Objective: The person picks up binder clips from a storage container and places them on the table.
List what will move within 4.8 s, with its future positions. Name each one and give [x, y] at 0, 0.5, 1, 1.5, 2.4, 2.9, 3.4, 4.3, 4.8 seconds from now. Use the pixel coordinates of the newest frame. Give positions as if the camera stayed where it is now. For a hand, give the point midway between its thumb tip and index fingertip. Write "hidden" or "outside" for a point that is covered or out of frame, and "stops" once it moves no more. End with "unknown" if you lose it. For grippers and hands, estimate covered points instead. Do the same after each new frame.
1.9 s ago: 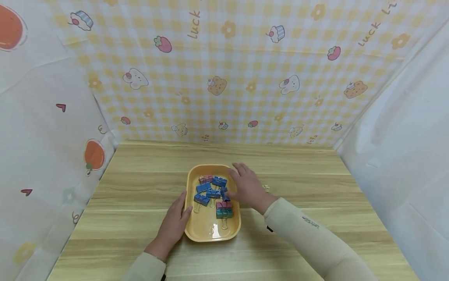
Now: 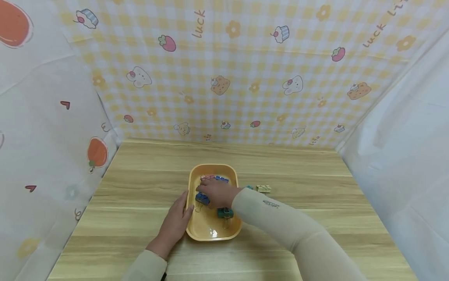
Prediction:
blue binder clip: [203, 199] [203, 199] [203, 199] hidden hidden hidden hidden [201, 193] [205, 187]
right hand: [199, 199] [195, 200] [195, 200] [193, 202] [194, 206] [194, 208] [193, 204] [196, 195] [201, 188]

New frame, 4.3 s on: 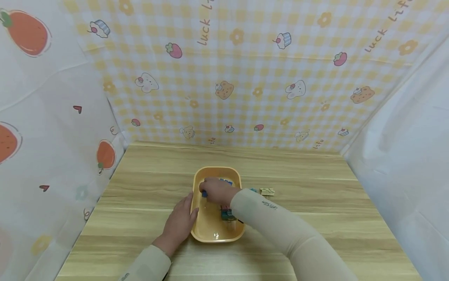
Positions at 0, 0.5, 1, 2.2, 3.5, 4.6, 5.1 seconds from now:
blue binder clip: [205, 194] [209, 187] [220, 180] [259, 178] [283, 187] [283, 192] [283, 192]
right hand: [200, 197] [205, 190] [214, 182] [254, 178] [280, 190] [281, 195] [280, 195]

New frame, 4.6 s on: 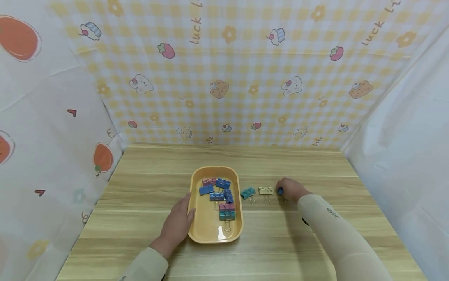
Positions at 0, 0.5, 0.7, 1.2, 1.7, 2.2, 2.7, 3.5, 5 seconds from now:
right hand: [279, 194] [278, 194] [278, 194] [275, 191] [272, 183] [266, 179] [254, 178] [237, 190] [220, 219]

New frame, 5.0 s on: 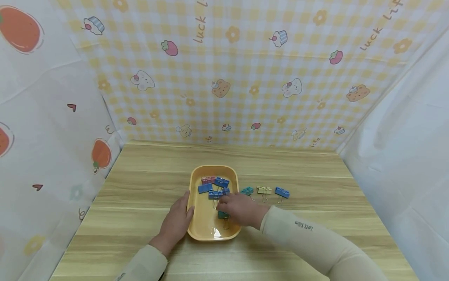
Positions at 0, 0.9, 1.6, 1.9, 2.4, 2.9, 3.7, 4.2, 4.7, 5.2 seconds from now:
teal binder clip: [223, 215] hidden hidden hidden hidden [219, 222] [220, 217] [222, 207] [231, 201] [243, 196]
right hand: [220, 217] [217, 220] [218, 222] [217, 222] [219, 225] [214, 224] [215, 220] [218, 213] [224, 205] [239, 198]

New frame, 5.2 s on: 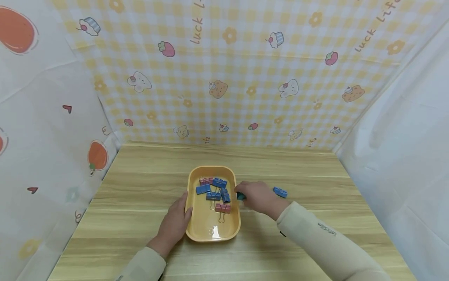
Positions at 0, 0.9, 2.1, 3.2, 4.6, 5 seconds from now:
teal binder clip: [241, 196] [270, 184] [296, 188] [295, 192] [296, 193] [299, 194]
right hand: [237, 198] [267, 186] [292, 190] [293, 197] [292, 195] [291, 185]

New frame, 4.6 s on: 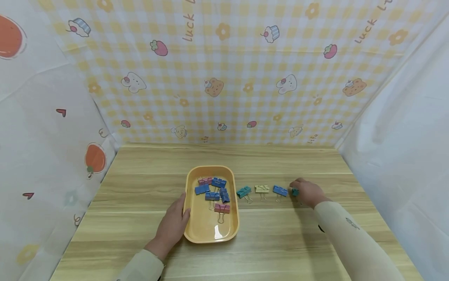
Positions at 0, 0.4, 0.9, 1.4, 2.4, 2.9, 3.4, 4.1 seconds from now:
right hand: [292, 193] [291, 183] [280, 179] [265, 177] [229, 198] [216, 210] [214, 217] [211, 214]

